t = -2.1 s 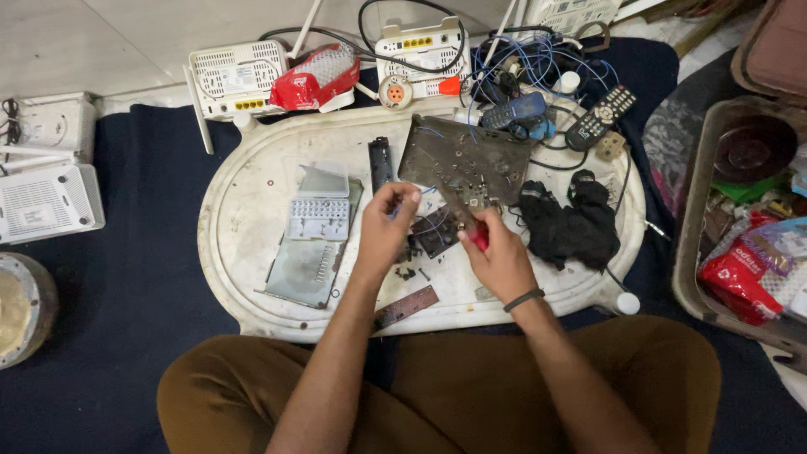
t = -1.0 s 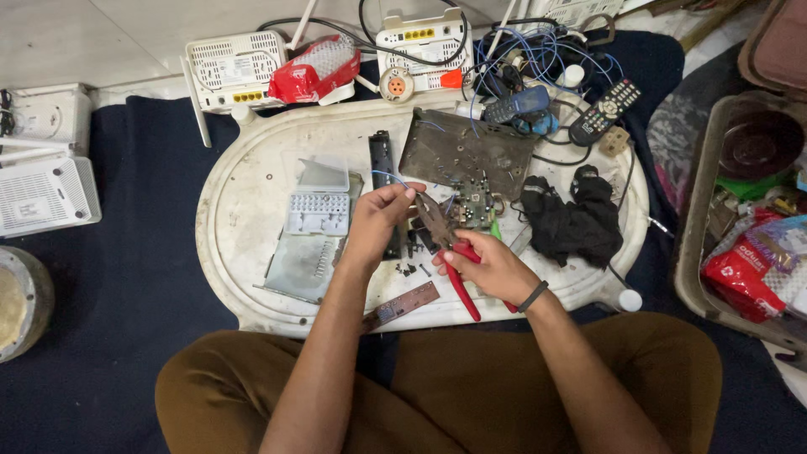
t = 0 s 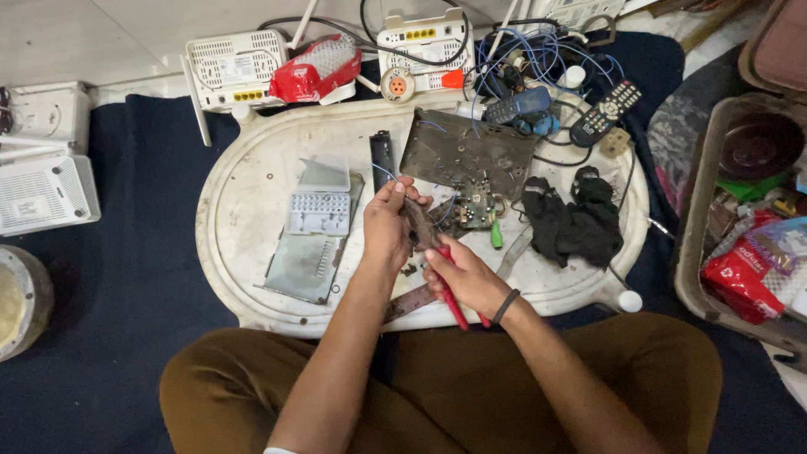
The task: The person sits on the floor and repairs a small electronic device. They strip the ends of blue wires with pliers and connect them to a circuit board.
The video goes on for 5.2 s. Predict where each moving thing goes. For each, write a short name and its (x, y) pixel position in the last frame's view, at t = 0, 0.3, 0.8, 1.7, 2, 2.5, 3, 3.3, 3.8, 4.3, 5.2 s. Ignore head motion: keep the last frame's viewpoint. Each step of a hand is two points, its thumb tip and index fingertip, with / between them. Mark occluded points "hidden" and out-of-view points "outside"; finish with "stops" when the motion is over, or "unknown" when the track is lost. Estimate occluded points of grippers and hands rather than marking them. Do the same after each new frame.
red-handled pliers: (436, 250) (436, 247) (441, 243) (451, 234) (453, 231) (458, 229) stops
short blue wires: (391, 177) (391, 178) (396, 173) (398, 183) (409, 193) (418, 199) (419, 202) (424, 206) stops
left hand: (399, 182)/(410, 181) (397, 186)/(408, 184) (402, 180)/(417, 175) (411, 187)/(413, 181) (426, 192)/(426, 186) (438, 198)/(439, 189) (439, 199)/(439, 191) stops
right hand: (431, 257)/(425, 257) (436, 257)/(442, 232) (433, 255)/(437, 238) (447, 254)/(439, 237) (445, 248)/(439, 227) (451, 239)/(459, 214) (449, 241)/(457, 217) (454, 237)/(458, 222) (450, 240)/(455, 216) (448, 241)/(451, 217) (452, 237)/(455, 225)

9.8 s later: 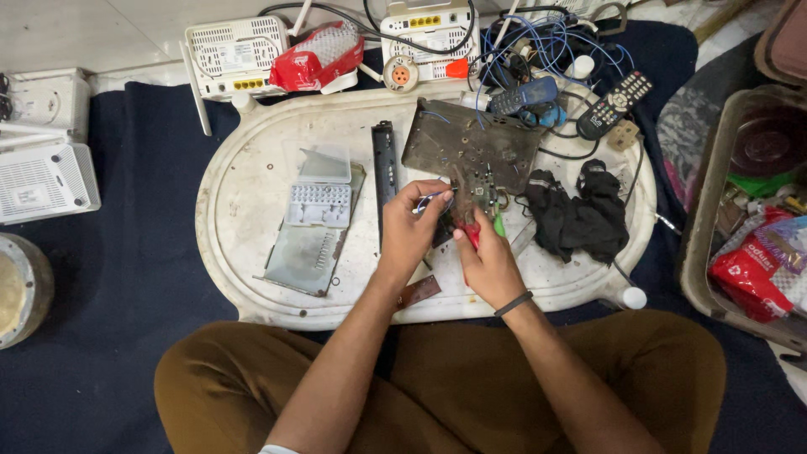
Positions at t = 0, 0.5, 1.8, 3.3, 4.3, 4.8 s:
short blue wires: (429, 198) (427, 191) (430, 196) (420, 189) (401, 179) (427, 187)
left hand: (447, 196)/(445, 191) (446, 193)/(445, 191) (448, 195)/(447, 192) (446, 190)/(444, 192) (422, 179)/(426, 180) (444, 190)/(446, 189)

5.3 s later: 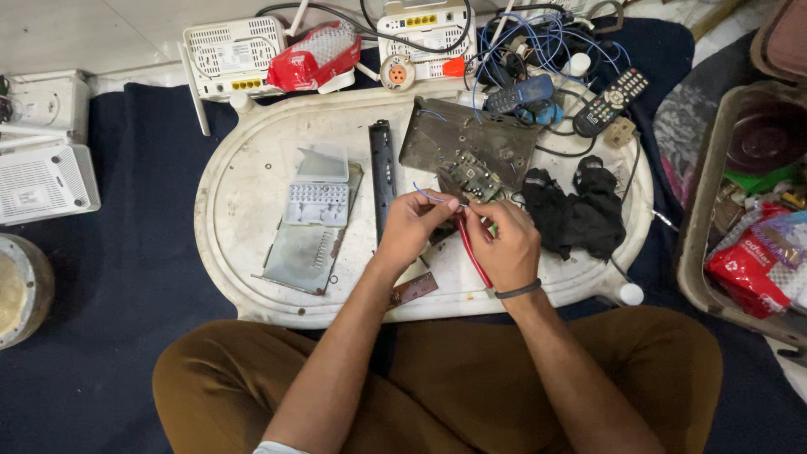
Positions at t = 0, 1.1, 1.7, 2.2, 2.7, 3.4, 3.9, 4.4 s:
short blue wires: (435, 198) (439, 203) (432, 209) (441, 213) (451, 233) (432, 214) (444, 216) (448, 239)
left hand: (452, 205)/(458, 205) (454, 212)/(459, 210) (451, 220)/(454, 217) (458, 227)/(457, 221) (461, 242)/(461, 232) (445, 228)/(446, 224) (458, 230)/(452, 222) (459, 242)/(455, 236)
right hand: (470, 210)/(477, 208) (472, 216)/(474, 212) (460, 223)/(464, 215) (465, 228)/(469, 222) (473, 230)/(484, 237) (457, 229)/(460, 218) (464, 226)/(468, 227) (474, 230)/(488, 236)

